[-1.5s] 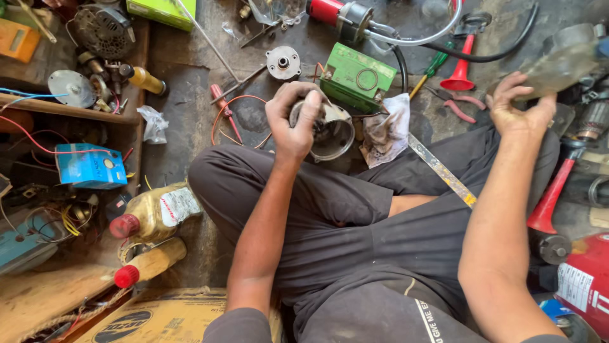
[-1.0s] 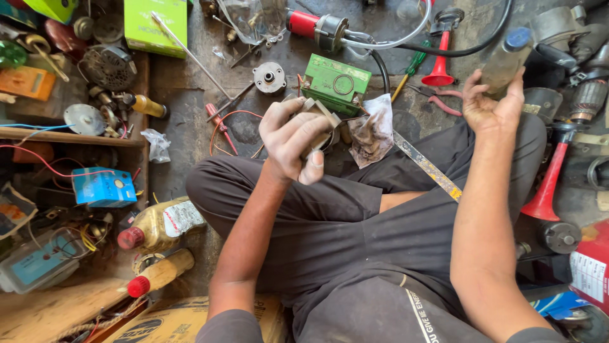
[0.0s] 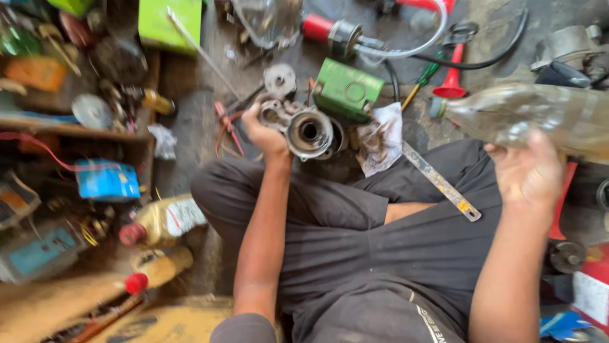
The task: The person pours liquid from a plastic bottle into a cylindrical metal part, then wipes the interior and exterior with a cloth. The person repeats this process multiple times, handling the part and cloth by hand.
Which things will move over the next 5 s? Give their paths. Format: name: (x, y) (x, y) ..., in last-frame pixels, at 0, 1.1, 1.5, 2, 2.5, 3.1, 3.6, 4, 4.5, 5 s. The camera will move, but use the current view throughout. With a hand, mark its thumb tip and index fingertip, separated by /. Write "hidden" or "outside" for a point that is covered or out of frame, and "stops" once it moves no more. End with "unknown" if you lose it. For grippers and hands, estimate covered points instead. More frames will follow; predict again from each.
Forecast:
cylindrical metal housing: (300, 128) (311, 133) stops
clear plastic bottle with blue cap: (528, 116) (420, 130) (428, 128) (422, 125) (416, 124) (416, 127) (414, 122) (412, 127) stops
left hand: (250, 104)/(269, 92) (269, 103)/(294, 103) (266, 106)/(295, 104) (268, 105)/(298, 104) (264, 105)/(296, 103) (262, 105)/(296, 102) (267, 105)/(298, 102) (264, 102)/(294, 100) stops
right hand: (537, 134)/(534, 113) (380, 153)/(432, 115) (383, 147)/(441, 114) (383, 149)/(447, 111) (375, 147)/(432, 112) (378, 150)/(436, 114) (380, 148)/(441, 109) (375, 148)/(424, 113) stops

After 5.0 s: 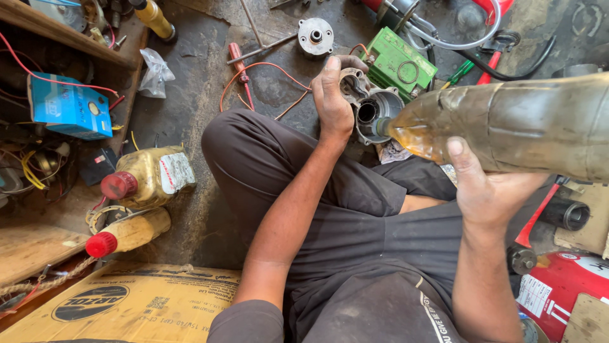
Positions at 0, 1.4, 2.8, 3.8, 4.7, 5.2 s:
cylindrical metal housing: (371, 108) (375, 109) (352, 106) (366, 113) stops
clear plastic bottle with blue cap: (509, 126) (518, 120) (567, 99) (556, 111) stops
left hand: (329, 58)/(361, 68) (332, 59)/(364, 70) (305, 56)/(340, 66) (325, 59)/(355, 72) (331, 61)/(358, 71) (335, 60)/(361, 72)
right hand: (458, 142)/(527, 117) (474, 139)/(557, 117) (564, 110)/(506, 103) (360, 153)/(376, 108) (359, 151)/(379, 102) (358, 134)/(373, 113)

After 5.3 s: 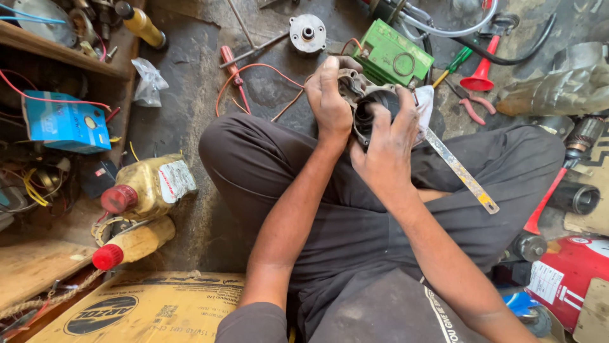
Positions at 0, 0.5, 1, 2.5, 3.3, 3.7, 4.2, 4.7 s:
right hand: (355, 139)/(372, 106) (356, 135)/(372, 109) (357, 137)/(375, 101) (354, 139)/(373, 100) (353, 139)/(370, 101) (355, 138)/(373, 104) (358, 137)/(366, 118) (358, 139)/(362, 119)

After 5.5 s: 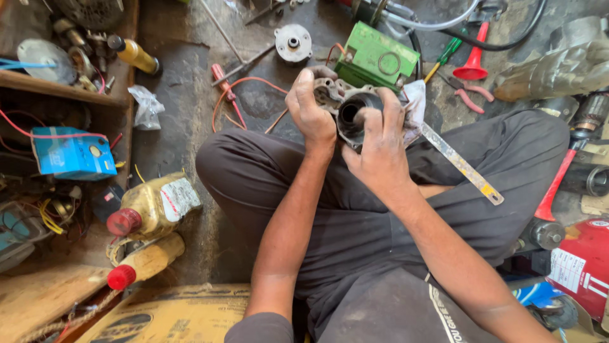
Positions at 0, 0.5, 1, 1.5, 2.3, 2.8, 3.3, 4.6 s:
cylindrical metal housing: (352, 111) (352, 107) (352, 108) (351, 108) (360, 110) (359, 108) (361, 106) (389, 84)
left hand: (303, 72)/(330, 76) (304, 72)/(330, 76) (306, 71)/(332, 76) (302, 69)/(330, 73) (323, 71)/(345, 79) (318, 69)/(343, 78) (317, 69)/(342, 76) (383, 105)/(376, 81)
right hand: (346, 139)/(361, 110) (347, 143)/(352, 126) (346, 140)/(346, 110) (348, 144)/(370, 102) (347, 143)/(357, 119) (349, 141)/(369, 111) (350, 139)/(369, 112) (403, 162)/(413, 140)

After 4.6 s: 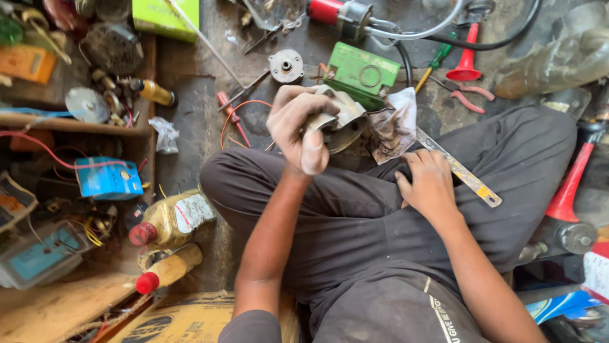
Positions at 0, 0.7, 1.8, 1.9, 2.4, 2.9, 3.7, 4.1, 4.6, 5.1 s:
cylindrical metal housing: (333, 109) (397, 93) (333, 137) (333, 143) (345, 148) (347, 143) (347, 141) (352, 143) (349, 143) (347, 141)
stained white cloth: (393, 125) (413, 117) (348, 149) (354, 145) (376, 136) (420, 145) (426, 155) (423, 164) (405, 165) (371, 163)
left hand: (320, 129)/(329, 105) (433, 198)/(419, 129) (307, 124)/(331, 116) (313, 122)/(334, 117) (334, 145)/(346, 130) (297, 120)/(329, 112) (286, 102)/(325, 105) (293, 105)/(330, 106) (308, 107)/(341, 110) (324, 121)/(353, 121)
right hand: (397, 175)/(406, 153) (411, 142)/(411, 140) (366, 190)/(349, 155) (373, 180)/(347, 149) (367, 177)/(364, 148) (444, 180)/(439, 147) (442, 165)/(447, 141) (461, 178)/(446, 136) (389, 209)/(394, 184) (362, 201)/(363, 173)

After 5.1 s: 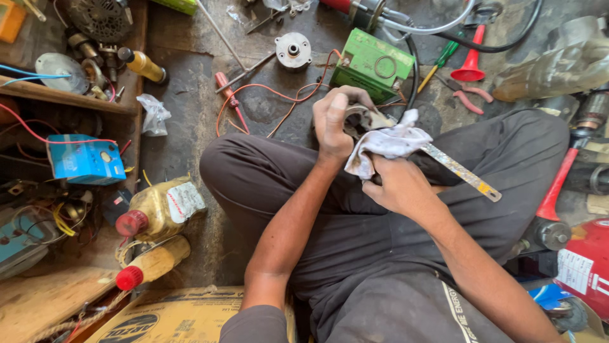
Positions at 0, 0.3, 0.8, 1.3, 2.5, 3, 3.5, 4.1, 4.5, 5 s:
stained white cloth: (385, 144) (384, 133) (379, 139) (379, 136) (377, 136) (374, 139) (380, 128) (382, 128) (381, 129) (374, 140)
left hand: (341, 100)/(364, 103) (325, 91)/(353, 96) (328, 86)/(357, 95) (332, 88)/(358, 97) (330, 84)/(355, 95) stops
right hand: (366, 185)/(367, 158) (373, 176)/(381, 144) (372, 179)/(372, 147) (356, 181)/(358, 159) (361, 177)/(366, 146) (362, 180)/(367, 150) (362, 175)/(371, 148) (371, 172)/(379, 148) (363, 174)/(375, 154) (365, 182)/(371, 153)

